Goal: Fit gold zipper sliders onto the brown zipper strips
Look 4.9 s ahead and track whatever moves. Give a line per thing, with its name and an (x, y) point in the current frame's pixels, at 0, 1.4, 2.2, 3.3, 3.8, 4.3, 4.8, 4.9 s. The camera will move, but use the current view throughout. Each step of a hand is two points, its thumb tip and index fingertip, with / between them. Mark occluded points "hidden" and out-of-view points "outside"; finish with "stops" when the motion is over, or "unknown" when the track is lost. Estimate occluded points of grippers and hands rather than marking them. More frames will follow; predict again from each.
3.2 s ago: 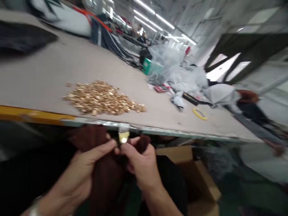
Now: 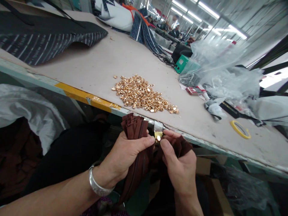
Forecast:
large bundle of brown zipper strips: (136, 150) (139, 153) (141, 151) (139, 143) (139, 142) (140, 153) (144, 148) (145, 149)
small bundle of brown zipper strips: (179, 149) (171, 161) (171, 157) (172, 154) (174, 154) (173, 129) (172, 137) (174, 142)
left hand: (156, 137)/(150, 137) (160, 143)/(156, 139) (161, 141)/(158, 140) (160, 136)/(157, 141) (159, 136)/(155, 139) (160, 135)/(153, 134) (163, 144)/(160, 131) (165, 151)/(163, 138)
right hand: (163, 141)/(164, 135) (162, 144)/(163, 151) (161, 141)/(163, 151) (162, 138)/(162, 148) (163, 137)/(164, 144) (165, 120)/(166, 126) (159, 134)/(159, 143) (163, 137)/(162, 147)

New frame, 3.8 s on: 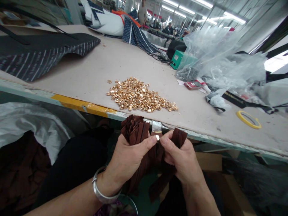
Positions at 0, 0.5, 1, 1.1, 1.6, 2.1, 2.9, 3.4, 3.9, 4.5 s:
large bundle of brown zipper strips: (137, 144) (139, 156) (142, 150) (143, 151) (136, 152) (134, 149) (134, 164) (138, 163) (140, 163) (140, 171)
small bundle of brown zipper strips: (175, 153) (171, 127) (170, 136) (172, 140) (179, 110) (187, 125) (176, 139) (184, 140) (179, 163) (189, 161)
left hand: (157, 136)/(153, 139) (157, 135)/(151, 134) (161, 144)/(157, 130) (164, 151)/(160, 137) (156, 148)/(149, 141) (154, 146)/(148, 139) (155, 154)/(150, 147) (160, 149)/(155, 146) (164, 171)/(163, 157) (161, 160)/(155, 154)
right hand: (161, 136)/(164, 144) (162, 118)/(165, 124) (156, 134)/(157, 143) (160, 137)/(161, 147) (170, 109)/(171, 111) (172, 122)/(174, 120) (159, 135)/(162, 125) (167, 134)/(165, 131) (156, 155)/(155, 152) (162, 158)/(165, 153)

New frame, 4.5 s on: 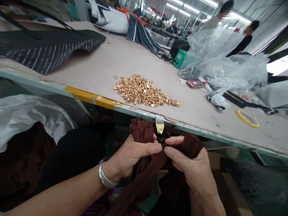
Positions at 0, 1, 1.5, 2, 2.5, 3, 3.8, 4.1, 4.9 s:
large bundle of brown zipper strips: (144, 156) (143, 154) (140, 147) (142, 145) (143, 143) (145, 140) (143, 143) (142, 145) (140, 148)
small bundle of brown zipper strips: (189, 148) (184, 150) (174, 156) (173, 154) (171, 153) (170, 151) (178, 135) (175, 121) (195, 134)
left hand: (164, 147)/(157, 143) (160, 140)/(155, 135) (158, 135)/(151, 131) (160, 136)/(154, 131) (162, 133)/(156, 130) (163, 131)/(159, 131) (159, 130)/(153, 128) (159, 129)/(153, 126) (160, 143)/(154, 140)
right hand: (164, 147)/(167, 142) (163, 143)/(163, 142) (166, 138)/(168, 146) (163, 136)/(169, 142) (162, 133)/(166, 140) (163, 130)/(166, 137) (161, 126)/(163, 134) (163, 113)/(166, 119) (175, 115)/(179, 120)

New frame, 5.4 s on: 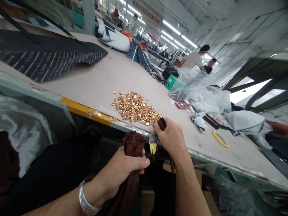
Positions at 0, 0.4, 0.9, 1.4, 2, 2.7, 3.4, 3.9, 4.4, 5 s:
large bundle of brown zipper strips: (132, 168) (131, 172) (131, 173) (130, 175) (135, 181) (139, 169) (136, 171) (139, 174) (136, 166) (139, 164)
small bundle of brown zipper strips: (164, 129) (174, 162) (168, 159) (162, 177) (168, 173) (173, 173) (170, 175) (171, 173) (165, 180) (163, 177)
left hand: (151, 161)/(146, 156) (151, 161)/(145, 156) (151, 165)/(145, 160) (145, 146)/(144, 160) (148, 148)/(153, 171) (160, 175)/(161, 161) (153, 158)/(149, 153) (155, 160)/(151, 156) (154, 156)/(150, 158) (157, 154)/(156, 154)
right hand: (156, 123)/(157, 125) (155, 157)/(157, 155) (151, 154)/(152, 153) (140, 176)/(143, 158) (147, 170)/(150, 175) (155, 167)/(156, 170) (155, 167)/(155, 165) (154, 165)/(154, 167) (158, 157)/(161, 164) (156, 154)/(159, 161)

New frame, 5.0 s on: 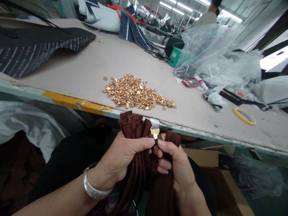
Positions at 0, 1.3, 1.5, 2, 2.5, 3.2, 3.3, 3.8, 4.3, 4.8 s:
large bundle of brown zipper strips: (136, 153) (133, 148) (134, 148) (136, 148) (138, 148) (132, 149) (134, 150) (139, 154) (130, 156) (128, 162)
small bundle of brown zipper strips: (168, 165) (165, 163) (166, 163) (167, 163) (173, 149) (165, 129) (161, 134) (179, 139) (176, 114) (172, 142)
left hand: (157, 141)/(156, 141) (156, 141)/(154, 141) (156, 139)/(154, 140) (156, 136)/(153, 141) (155, 135)/(154, 131) (155, 138)/(154, 125) (155, 141)/(154, 128) (158, 164)/(158, 154) (151, 154)/(147, 152) (149, 152)/(145, 148)
right hand: (158, 140)/(162, 147) (157, 140)/(160, 146) (157, 139)/(160, 145) (157, 137)/(161, 145) (158, 132)/(159, 139) (156, 110)/(156, 113) (151, 116)/(153, 122) (155, 135)/(166, 142) (161, 106)/(166, 111) (156, 139)/(159, 130)

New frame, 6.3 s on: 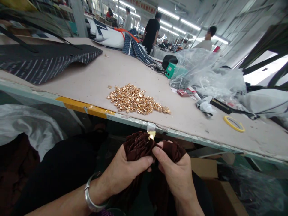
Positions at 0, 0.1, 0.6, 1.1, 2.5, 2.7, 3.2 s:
large bundle of brown zipper strips: (137, 158) (133, 157) (132, 159) (133, 161) (134, 150) stops
small bundle of brown zipper strips: (172, 156) (172, 156) (168, 155) (170, 159) (163, 158) (163, 157) (166, 148)
left hand: (155, 156)/(155, 155) (151, 149)/(150, 146) (153, 151)/(149, 145) (150, 146)/(145, 144) (154, 141)/(152, 142) (153, 139)/(150, 142) (153, 138)/(149, 137)
right hand: (154, 147)/(154, 151) (155, 147)/(154, 151) (152, 149)/(150, 152) (153, 153)/(152, 152) (153, 138)/(154, 149) (153, 137)/(154, 145) (155, 132)/(154, 140)

